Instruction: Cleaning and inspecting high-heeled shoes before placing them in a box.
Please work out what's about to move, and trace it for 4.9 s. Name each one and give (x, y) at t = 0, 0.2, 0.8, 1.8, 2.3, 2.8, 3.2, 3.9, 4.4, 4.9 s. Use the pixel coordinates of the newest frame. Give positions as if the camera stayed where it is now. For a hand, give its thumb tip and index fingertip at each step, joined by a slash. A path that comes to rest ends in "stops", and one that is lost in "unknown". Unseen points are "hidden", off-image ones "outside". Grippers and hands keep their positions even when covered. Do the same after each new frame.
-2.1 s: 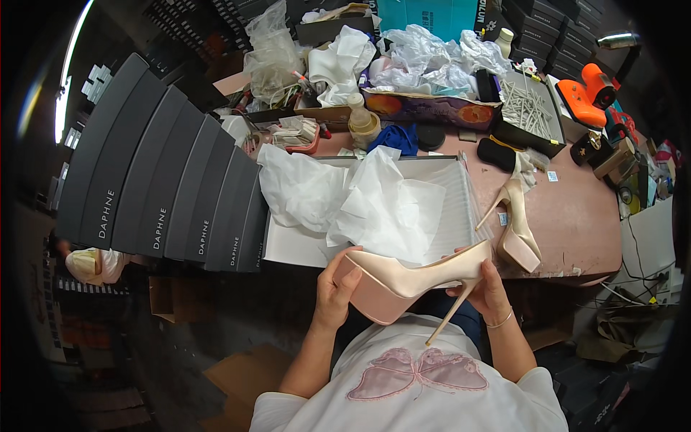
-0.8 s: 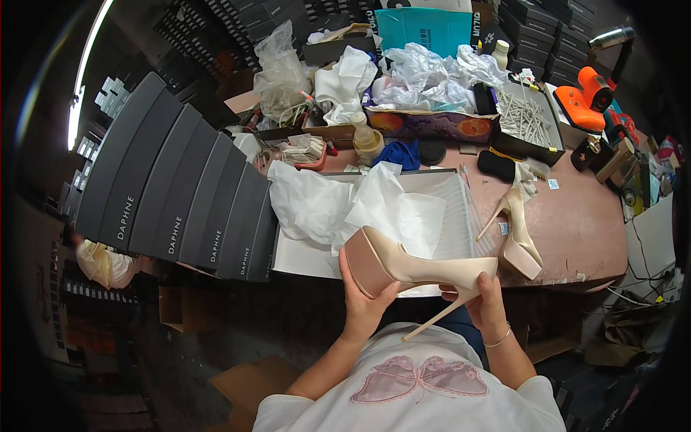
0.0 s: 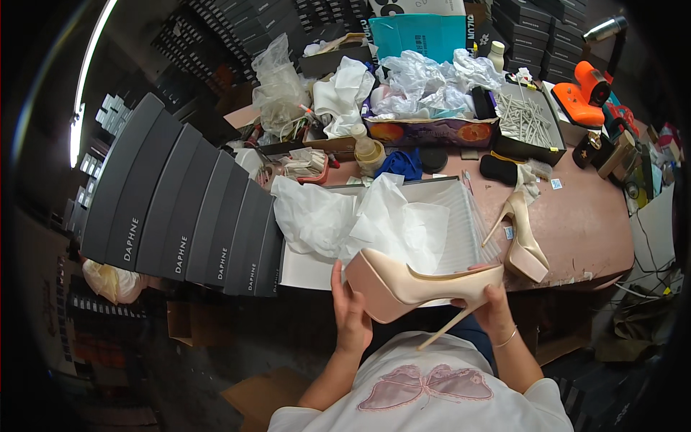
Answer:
champagne satin high-heeled shoe: (419, 288) (440, 299) (358, 296) (355, 324) (362, 343) (357, 331) (359, 337) (397, 293) (426, 292) (425, 293)
left hand: (355, 290)/(344, 262) (349, 289)/(393, 289) (360, 296)/(374, 285) (393, 330)/(373, 298) (394, 340)/(385, 312) (390, 337)/(382, 315) (376, 338)/(384, 318) (391, 296)/(395, 304) (349, 279)/(375, 260) (390, 310)/(361, 270)
right hand: (490, 286)/(471, 268) (486, 261)/(465, 241) (420, 315)/(414, 278) (415, 339)/(407, 310) (417, 330)/(410, 321) (419, 346)/(404, 328) (417, 356)/(405, 331) (472, 299)/(474, 222) (491, 268)/(477, 260) (490, 275)/(476, 263)

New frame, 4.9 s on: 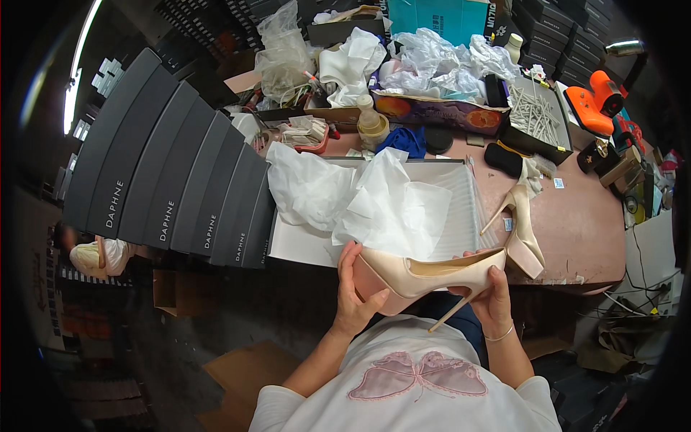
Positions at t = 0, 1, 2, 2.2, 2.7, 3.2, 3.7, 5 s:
champagne satin high-heeled shoe: (423, 278) (428, 287) (420, 271) (421, 272) (592, 220) (586, 254) (582, 253) (412, 252)
left hand: (386, 292)/(358, 246) (387, 303)/(356, 247) (372, 275)/(354, 244) (374, 270)/(348, 235) (435, 288)/(433, 252) (423, 312)/(421, 295) (417, 305)/(414, 289) (392, 231)/(427, 236)
right hand: (492, 266)/(477, 252) (489, 301)/(486, 273) (496, 254)/(471, 248) (498, 267)/(476, 248) (627, 253)/(628, 235) (602, 273)/(605, 268) (590, 273)/(596, 268) (422, 333)/(421, 308)

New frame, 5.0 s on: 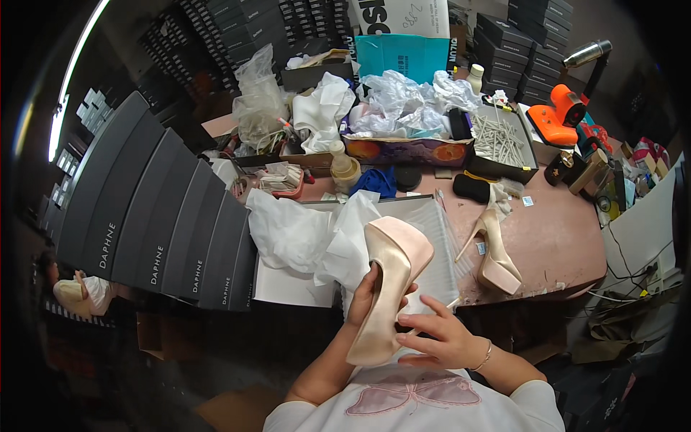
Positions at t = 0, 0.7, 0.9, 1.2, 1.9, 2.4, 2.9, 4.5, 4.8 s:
champagne satin high-heeled shoe: (389, 286) (363, 294) (366, 297) (373, 299) (392, 283) (377, 308) (481, 276) hidden hidden
white fabric dust bag: (351, 238) (351, 238) (351, 238) (351, 238) (351, 238) (351, 238) (372, 255) (395, 257) (469, 248)
left hand: (368, 269)/(402, 270) (333, 277)/(375, 280) (335, 275)/(377, 278) (338, 270)/(382, 272) (343, 270)/(341, 250) (353, 306)/(336, 271) (363, 216)/(360, 207) (422, 317)/(423, 311) (513, 367)/(507, 362)
right hand: (407, 358)/(403, 335) (380, 351)/(383, 344) (381, 352)/(384, 345) (384, 358)/(386, 340) (454, 324)/(429, 282) (413, 360)/(402, 320) (496, 317)/(481, 292) (479, 286)/(448, 281) (501, 264)/(489, 251)

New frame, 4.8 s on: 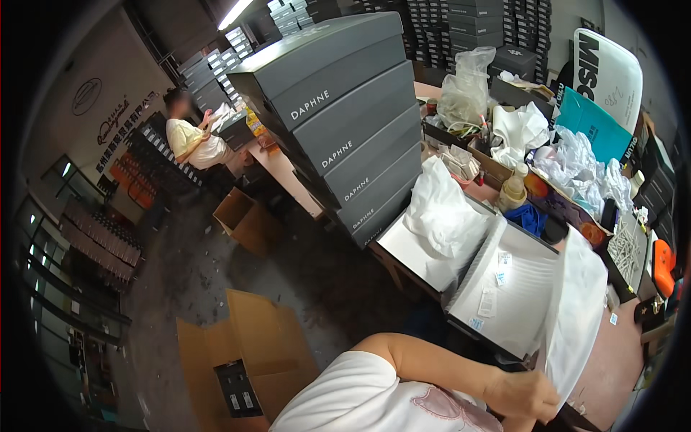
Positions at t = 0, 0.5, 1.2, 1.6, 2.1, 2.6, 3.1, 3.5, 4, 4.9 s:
champagne satin high-heeled shoe: (572, 340) (572, 340) (598, 329) (509, 298) (536, 289) (584, 326) (554, 318) (542, 316) hidden hidden
white fabric dust bag: (572, 313) (601, 364) (596, 365) stops
white fabric dust bag: (443, 214) (443, 214) (443, 214) (443, 214) (444, 215) (555, 198) (533, 250) (536, 236) (542, 281) (499, 189)
left hand: (535, 430)/(532, 424) (510, 407)/(526, 397) (522, 309)/(529, 311) (506, 272)/(497, 255) (436, 171)/(428, 159) (549, 260)/(537, 257) (495, 259)/(503, 260) (513, 265)/(540, 252) (520, 375)/(557, 376) (498, 270)/(495, 247)
right hand: (580, 344)/(578, 329) (591, 365)/(598, 360) (591, 341)/(599, 330) (515, 357)/(530, 312) (521, 340)/(530, 316) (568, 390)/(568, 353) (556, 334)/(548, 316) (563, 338)/(542, 324) (554, 309)/(547, 289) (549, 327)/(567, 304)

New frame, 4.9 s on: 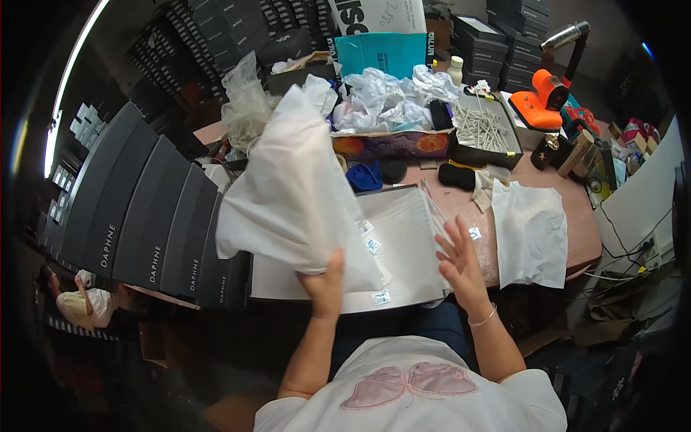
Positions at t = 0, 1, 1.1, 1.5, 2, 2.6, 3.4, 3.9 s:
white fabric dust bag: (530, 234) (530, 234) (530, 234) (530, 234) (530, 234) (527, 222) (331, 308) (260, 286)
white fabric dust bag: (292, 194) (366, 249) (361, 253) hidden hidden hidden (363, 236) (363, 236)
white ribbed foam sheet: (405, 246) (328, 244) (310, 253) (386, 249) (439, 239) stops
left hand: (346, 257)/(330, 240) (295, 259)/(291, 246) (286, 238)/(285, 222) (345, 202)/(355, 188) (382, 262)/(378, 244) (458, 220)/(456, 211) (310, 269)/(332, 241) (254, 265)/(248, 245)
right hand: (435, 265)/(442, 229) (382, 280)/(386, 247) (376, 281)/(381, 249) (436, 246)/(451, 219) (496, 217)/(505, 198) (574, 184)/(570, 177) (343, 363)/(338, 368) (345, 294)/(335, 289)

